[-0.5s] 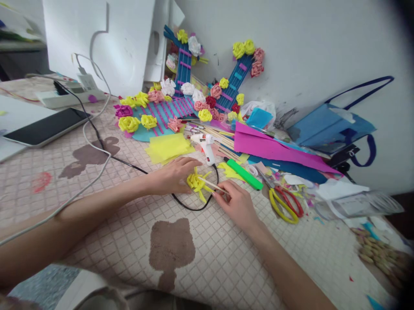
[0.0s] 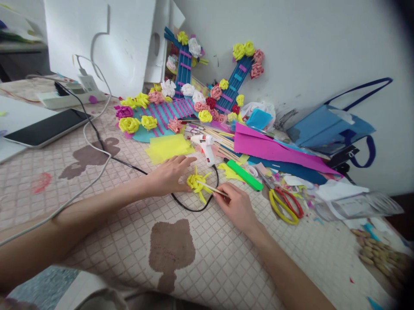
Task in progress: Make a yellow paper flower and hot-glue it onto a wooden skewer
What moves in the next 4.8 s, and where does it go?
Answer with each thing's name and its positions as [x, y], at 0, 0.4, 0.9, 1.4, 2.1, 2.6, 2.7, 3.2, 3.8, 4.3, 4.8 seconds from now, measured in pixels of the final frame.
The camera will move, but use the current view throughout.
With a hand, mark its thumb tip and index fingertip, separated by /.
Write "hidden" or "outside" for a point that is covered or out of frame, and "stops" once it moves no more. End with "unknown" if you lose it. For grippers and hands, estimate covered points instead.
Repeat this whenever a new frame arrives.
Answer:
yellow paper flower: [196, 183] [196, 183] [196, 183] [196, 182] [198, 183] [198, 183] [198, 183] [195, 183] [190, 176] stops
wooden skewer: [213, 189] [213, 189] [212, 189] [207, 198] [204, 200] [203, 199] [203, 199] [201, 200] [195, 192] stops
left hand: [190, 188]/[197, 161] [190, 186]/[196, 163] [187, 180]/[194, 161] [185, 183]/[197, 171] [197, 200]/[191, 203] [198, 200]/[191, 203] [198, 201]/[191, 204] [196, 201]/[192, 204] [190, 192]/[186, 195] stops
right hand: [216, 194]/[217, 197] [216, 193]/[217, 197] [213, 195]/[215, 195] [213, 199]/[212, 201] [211, 201]/[210, 203] [212, 200]/[209, 202] [212, 200]/[208, 202] [210, 194]/[207, 196] [201, 182]/[200, 181] [203, 190]/[202, 191] [199, 191]/[203, 193]

